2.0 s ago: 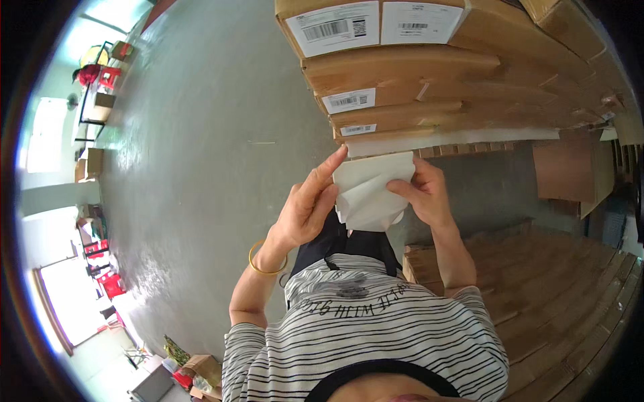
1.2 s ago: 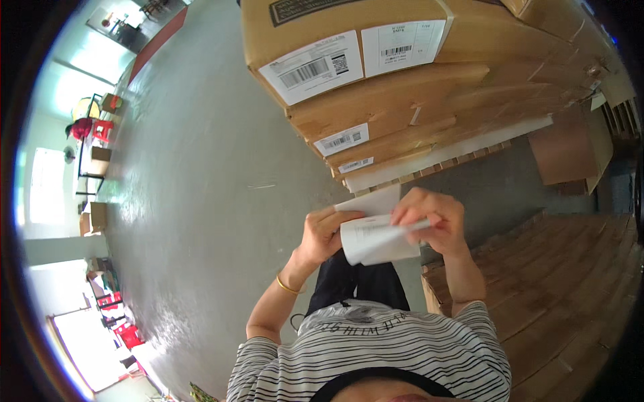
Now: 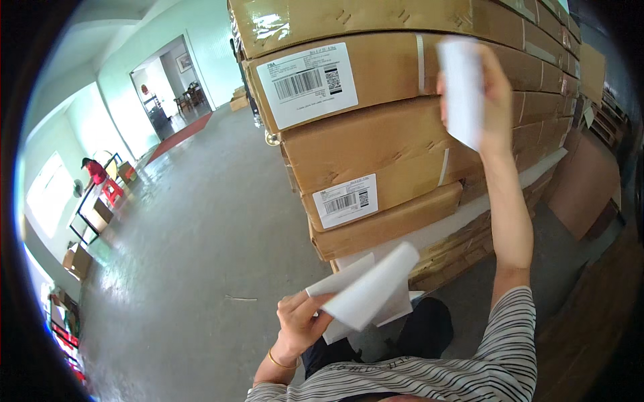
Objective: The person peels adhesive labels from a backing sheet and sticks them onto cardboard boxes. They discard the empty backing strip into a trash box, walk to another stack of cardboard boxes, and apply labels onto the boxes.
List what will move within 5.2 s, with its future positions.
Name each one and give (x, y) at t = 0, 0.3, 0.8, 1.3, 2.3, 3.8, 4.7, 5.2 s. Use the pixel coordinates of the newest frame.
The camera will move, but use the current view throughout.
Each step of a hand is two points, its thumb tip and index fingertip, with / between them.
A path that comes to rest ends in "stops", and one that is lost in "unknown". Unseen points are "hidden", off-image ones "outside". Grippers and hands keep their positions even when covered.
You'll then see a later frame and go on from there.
white label backing strip: (364, 289) (357, 319) (348, 322) (344, 315) (350, 313) (379, 316) (395, 295) (394, 283)
white barcode label: (462, 92) (393, 75) (391, 69) stops
white barcode label: hidden hidden hidden hidden hidden (410, 291) (463, 233) (403, 186)
left hand: (327, 301)/(325, 293) (327, 321)/(331, 310) (322, 323)/(327, 314) (318, 316)/(322, 306) (324, 313)/(327, 303) (369, 288)/(368, 283) (357, 294)/(360, 282) (382, 257)/(385, 255)
right hand: (450, 71)/(453, 55) (400, 63)/(420, 46) (396, 60)/(419, 41) (392, 58)/(417, 38) (410, 125)/(427, 72) (441, 266)/(425, 259) (467, 201)/(476, 186) (409, 181)/(430, 162)

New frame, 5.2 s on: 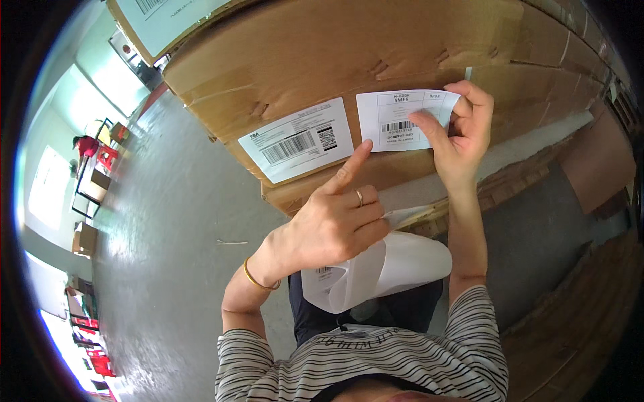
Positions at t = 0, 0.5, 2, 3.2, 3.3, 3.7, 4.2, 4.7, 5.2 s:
white label backing strip: (382, 266) (386, 251) (387, 270) hidden hidden hidden hidden hidden hidden
white barcode label: (404, 120) (396, 112) (400, 106) (400, 106) (400, 106) hidden hidden hidden hidden
left hand: (369, 225)/(372, 225) (372, 207)/(375, 201) (356, 281)/(367, 270) unknown
right hand: (413, 113)/(450, 86) (394, 109)/(440, 81) (411, 162)/(362, 126) unknown

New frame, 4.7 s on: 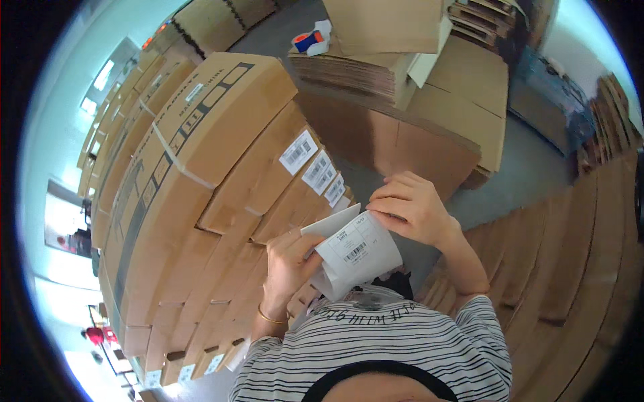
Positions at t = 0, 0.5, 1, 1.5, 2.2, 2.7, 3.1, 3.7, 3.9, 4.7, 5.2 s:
white label backing strip: (352, 249) (371, 156) (347, 131) (329, 134) (323, 133) (323, 133) (322, 129) (340, 134) (347, 139) (345, 135) (340, 113)
white barcode label: (356, 249) (395, 71) (289, 110) (279, 128) (279, 127) stops
left hand: (321, 250)/(319, 242) (342, 174)/(342, 158) (341, 146)/(334, 136) (330, 147)/(323, 140) (325, 146)/(317, 140) (325, 145)/(316, 140) (319, 140)/(317, 138) (344, 147)/(339, 142) (351, 151)/(344, 147) (343, 142)/(339, 144) (349, 119)/(329, 130)
right hand: (378, 215)/(376, 207) (386, 66)/(383, 56) (288, 108)/(281, 100) (277, 131)/(265, 122) (278, 130)/(266, 120) (278, 128)/(266, 119) (280, 132)/(266, 120) (300, 153)/(283, 142) (278, 140)/(261, 122) (311, 102)/(291, 113) (332, 104)/(318, 121)

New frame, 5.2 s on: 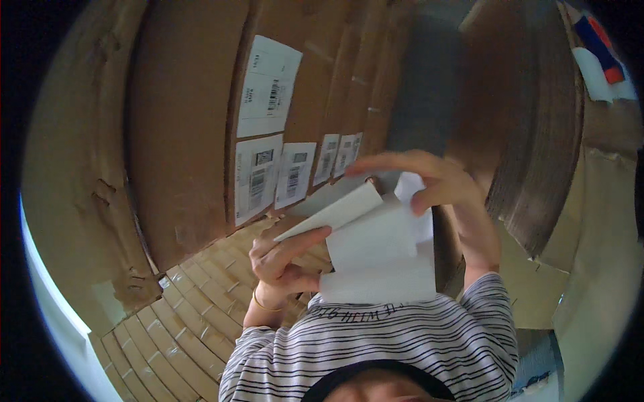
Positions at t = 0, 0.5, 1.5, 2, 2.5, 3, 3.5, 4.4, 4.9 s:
white label backing strip: (374, 246) (325, 149) (413, 168) (396, 150) (356, 154) (361, 168) (383, 178) (367, 160) (365, 158)
white barcode label: hidden hidden (423, 189) (410, 173) (389, 185) (379, 186) (356, 71) (269, 93) (262, 85)
left hand: (341, 283)/(320, 230) (276, 154)/(251, 131) (410, 182)/(407, 132) (381, 177)/(391, 151) (356, 194)/(364, 177) (354, 196)/(359, 180) (357, 182)/(363, 175) (353, 165)/(361, 159) (354, 168)/(361, 159)
right hand: (406, 213)/(365, 168) (407, 225)/(391, 209) (448, 212)/(440, 206) (439, 230)/(427, 214) (411, 201)/(410, 149) (396, 173)/(395, 161) (327, 72)/(317, 53) (273, 89)/(269, 52) (267, 85)/(265, 41)

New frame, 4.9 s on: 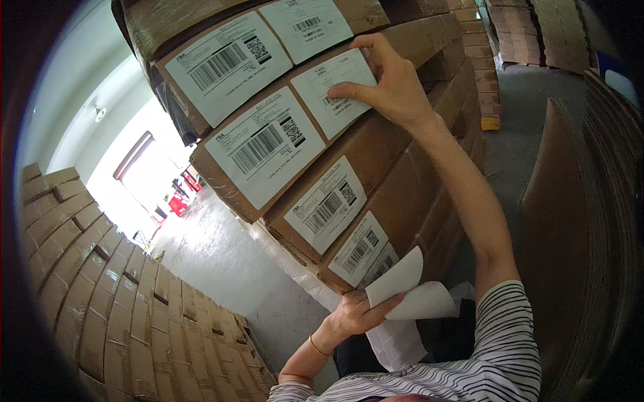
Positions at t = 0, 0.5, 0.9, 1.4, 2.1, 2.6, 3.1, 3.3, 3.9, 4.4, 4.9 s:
white label backing strip: (406, 299) (407, 300) (362, 302) (379, 307) (396, 325) (386, 326) (387, 325) (386, 324) (386, 324) (389, 329) (388, 330)
white barcode label: hidden hidden hidden (400, 327) (460, 191) (380, 150) (378, 150) (376, 149) (377, 149) (368, 151) (368, 151)
left hand: (384, 310)/(401, 296) (390, 311)/(401, 302) (370, 324)/(364, 318) (367, 323)/(376, 310) (373, 337)/(380, 322) (364, 343)/(378, 321) (365, 343)/(379, 321) (366, 341)/(379, 323) (368, 337)/(380, 322) (368, 343)/(381, 326) (369, 345)/(381, 328)
right hand: (339, 92)/(358, 53) (340, 115)/(353, 55) (390, 327)/(381, 305) (410, 312)/(405, 293) (450, 160)/(447, 141) (378, 145)/(398, 112) (376, 147)/(400, 113) (376, 147)/(398, 114) (372, 150)/(394, 105) (419, 155)/(431, 139) (394, 176)/(403, 170)

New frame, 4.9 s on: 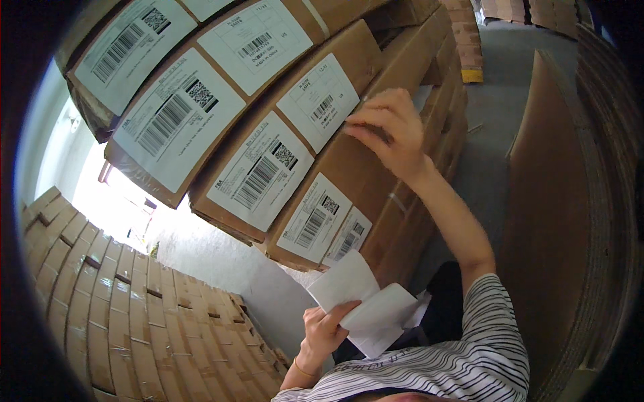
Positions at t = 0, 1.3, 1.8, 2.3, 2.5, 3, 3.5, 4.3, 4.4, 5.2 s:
white label backing strip: (365, 304) (370, 304) (353, 295) (381, 266) (378, 267) (376, 288) (366, 292) (374, 307) (374, 307) (381, 306)
white barcode label: hidden hidden hidden (399, 279) (394, 279) (394, 300) (380, 292) (362, 156) stops
left hand: (347, 320)/(357, 302) (352, 322)/(364, 305) (352, 312)/(349, 304) (371, 287)/(373, 273) (369, 285)/(371, 271) (366, 305)/(367, 295) (350, 312)/(356, 297) (357, 321)/(359, 309) stops
right hand: (349, 130)/(357, 121) (318, 108)/(339, 45) (391, 334)/(358, 309) (427, 269)/(415, 235) (406, 274)/(400, 251) (401, 273)/(396, 263) (404, 271)/(399, 259) (359, 155)/(373, 118) (358, 155)/(372, 118) (353, 154)/(367, 108)

